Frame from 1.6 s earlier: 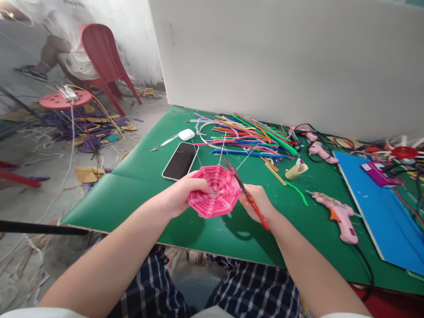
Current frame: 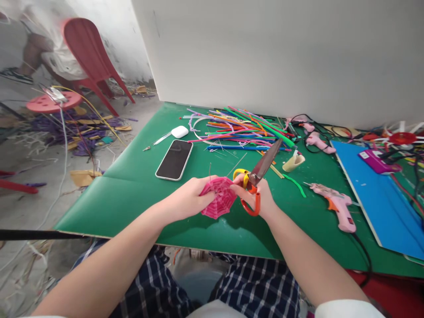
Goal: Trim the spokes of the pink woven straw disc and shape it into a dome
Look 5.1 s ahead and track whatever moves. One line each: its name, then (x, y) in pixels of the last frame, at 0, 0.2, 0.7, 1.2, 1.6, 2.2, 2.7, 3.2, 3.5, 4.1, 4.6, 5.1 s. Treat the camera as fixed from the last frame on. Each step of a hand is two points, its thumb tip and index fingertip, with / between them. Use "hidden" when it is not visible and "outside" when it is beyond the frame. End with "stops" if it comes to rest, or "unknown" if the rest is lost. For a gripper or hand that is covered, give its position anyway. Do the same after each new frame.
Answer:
pink woven straw disc: (218, 196) (219, 197) (219, 197) (219, 186) (219, 185) (219, 185) (217, 181) (219, 183) (218, 182) (219, 183) stops
left hand: (214, 195)/(230, 190) (216, 196)/(229, 192) (218, 194)/(229, 189) (225, 183)/(230, 176) (225, 184)/(231, 174) (225, 183)/(230, 174) (222, 179)/(225, 169) (220, 183)/(230, 172) (219, 181)/(230, 171) (220, 182)/(231, 172) (219, 183)/(230, 171) (216, 187)/(231, 173)
right hand: (228, 189)/(234, 187) (229, 189)/(236, 190) (228, 188)/(233, 187) (231, 182)/(235, 181) (230, 182)/(236, 180) (233, 179)/(238, 181) (235, 179)/(237, 177) (232, 181)/(236, 181) stops

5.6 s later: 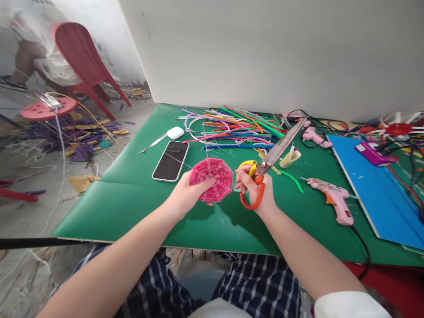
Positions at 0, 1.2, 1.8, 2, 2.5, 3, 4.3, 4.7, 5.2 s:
pink woven straw disc: (212, 180) (216, 184) (213, 188) (215, 194) (222, 172) (215, 176) (193, 163) (197, 172) (194, 174)
scissors with red and yellow handles: (260, 170) (257, 178) (257, 169) (248, 175) (257, 166) (246, 176) (245, 166) (238, 171) (235, 174)
left hand: (218, 179)/(220, 174) (219, 183)/(226, 171) (218, 187)/(222, 178) (219, 194)/(226, 182) (217, 176)/(223, 164) (222, 180)/(221, 168) (201, 169)/(201, 158) (203, 175)/(209, 155) (195, 182)/(203, 153)
right hand: (238, 171)/(237, 173) (228, 180)/(235, 182) (236, 174)/(236, 177) (226, 185)/(231, 184) (235, 171)/(239, 174) (225, 180)/(234, 181) (232, 172)/(243, 171) (226, 182)/(232, 178) (228, 188)/(226, 185)

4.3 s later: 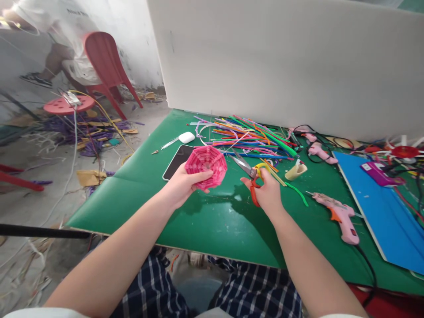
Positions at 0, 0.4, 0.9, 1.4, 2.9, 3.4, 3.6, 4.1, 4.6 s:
pink woven straw disc: (207, 167) (211, 176) (208, 178) (208, 178) (209, 178) (209, 179) (209, 179) (213, 184) (213, 186)
scissors with red and yellow handles: (254, 174) (247, 179) (243, 181) (243, 183) (242, 184) (242, 184) (242, 185) (245, 190) (245, 189)
left hand: (215, 174)/(214, 164) (217, 180)/(222, 161) (209, 186)/(217, 159) (208, 185)/(217, 160) (209, 187)/(218, 161) (209, 186)/(218, 159) (209, 187)/(218, 161) (212, 193)/(223, 179) (209, 196)/(220, 190)
right hand: (241, 179)/(251, 179) (235, 188)/(240, 185) (237, 194)/(234, 191) (236, 195)/(234, 192) (234, 195)/(235, 195) (234, 196)/(236, 195) (232, 195)/(239, 197) (233, 192)/(247, 201) (236, 192)/(248, 203)

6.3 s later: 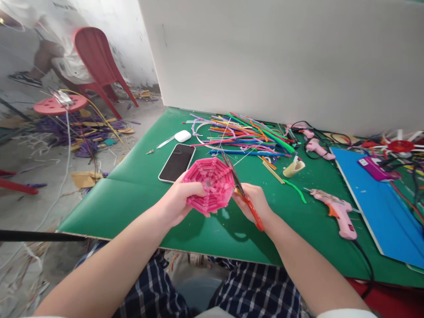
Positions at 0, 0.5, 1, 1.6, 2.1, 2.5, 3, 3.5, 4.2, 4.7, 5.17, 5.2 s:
pink woven straw disc: (209, 185) (209, 185) (208, 183) (206, 182) (209, 185) (214, 185) (223, 192) (228, 192) (227, 180) (221, 178) (224, 178) (225, 179)
scissors with red and yellow handles: (240, 190) (240, 188) (238, 188) (239, 187) (241, 185) (255, 174) (258, 177) (264, 178) (265, 180) (257, 177) (260, 176) (261, 178)
left hand: (208, 195)/(217, 184) (206, 195)/(217, 184) (207, 192)/(215, 183) (206, 190)/(214, 180) (209, 192)/(217, 181) (215, 192)/(224, 178) (229, 195)/(231, 178) (237, 190)/(234, 177) (236, 189)/(231, 172) (229, 187)/(226, 177) (235, 190)/(229, 174) (236, 190)/(230, 173)
right hand: (229, 192)/(241, 201) (232, 190)/(241, 203) (232, 189)/(241, 201) (232, 189)/(242, 202) (234, 185)/(246, 200) (243, 174)/(242, 188) (238, 181)/(241, 185) (244, 182)/(247, 186) (247, 179)/(247, 185) (239, 179)/(239, 184) (240, 180)/(243, 186) (240, 181)/(243, 186)

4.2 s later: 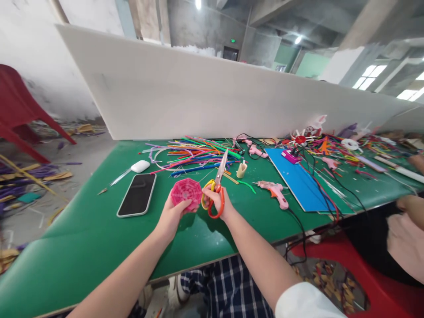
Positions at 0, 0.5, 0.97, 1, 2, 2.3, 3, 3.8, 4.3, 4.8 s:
pink woven straw disc: (187, 194) (182, 194) (184, 193) (184, 194) (183, 194) (173, 190) (173, 198) (180, 203) (183, 208) (182, 209)
scissors with red and yellow handles: (217, 185) (209, 184) (211, 183) (212, 184) (214, 192) (223, 191) (219, 196) (217, 199) (216, 210) (213, 211)
left hand: (194, 199)/(189, 187) (189, 199)/(186, 192) (193, 199)/(188, 189) (194, 199)/(188, 188) (182, 202)/(187, 194) (172, 201)/(177, 196) (177, 199)/(177, 196) (185, 203)/(186, 199) (188, 213)/(192, 218) (191, 214)/(191, 225)
right hand: (202, 189)/(205, 193) (197, 191)/(199, 195) (197, 191)/(202, 195) (197, 191)/(202, 195) (200, 198)/(203, 200) (211, 203)/(218, 191) (213, 202)/(226, 200) (212, 204)/(222, 203) (208, 215)/(216, 215) (206, 214)/(215, 221)

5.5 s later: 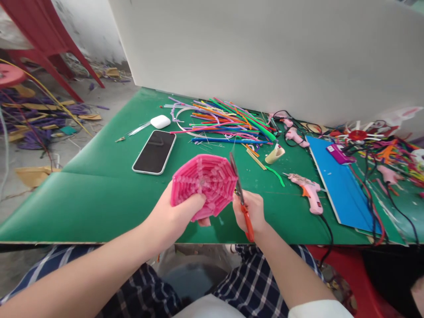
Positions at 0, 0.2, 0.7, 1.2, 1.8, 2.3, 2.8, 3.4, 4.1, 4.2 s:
pink woven straw disc: (203, 185) (203, 182) (205, 172) (220, 180) (219, 177) (222, 174) (223, 187) (227, 194) (225, 197) (225, 192)
scissors with red and yellow handles: (241, 197) (248, 185) (256, 178) (261, 178) stops
left hand: (207, 197)/(212, 191) (206, 193)/(213, 189) (211, 170)/(212, 178) (223, 184)/(224, 177) (219, 180)/(219, 182) (220, 185)/(210, 151) (223, 188)/(225, 179) (227, 190)/(225, 189) (226, 185)/(224, 192) (224, 182)/(225, 187)
right hand: (233, 195)/(241, 211) (237, 185)/(243, 201) (259, 186)/(262, 178) (229, 183)/(227, 190) (225, 183)/(222, 183) (227, 182)/(232, 165) (239, 180)/(235, 174) (234, 184)/(233, 187) (231, 185)/(230, 189) (234, 183)/(233, 186)

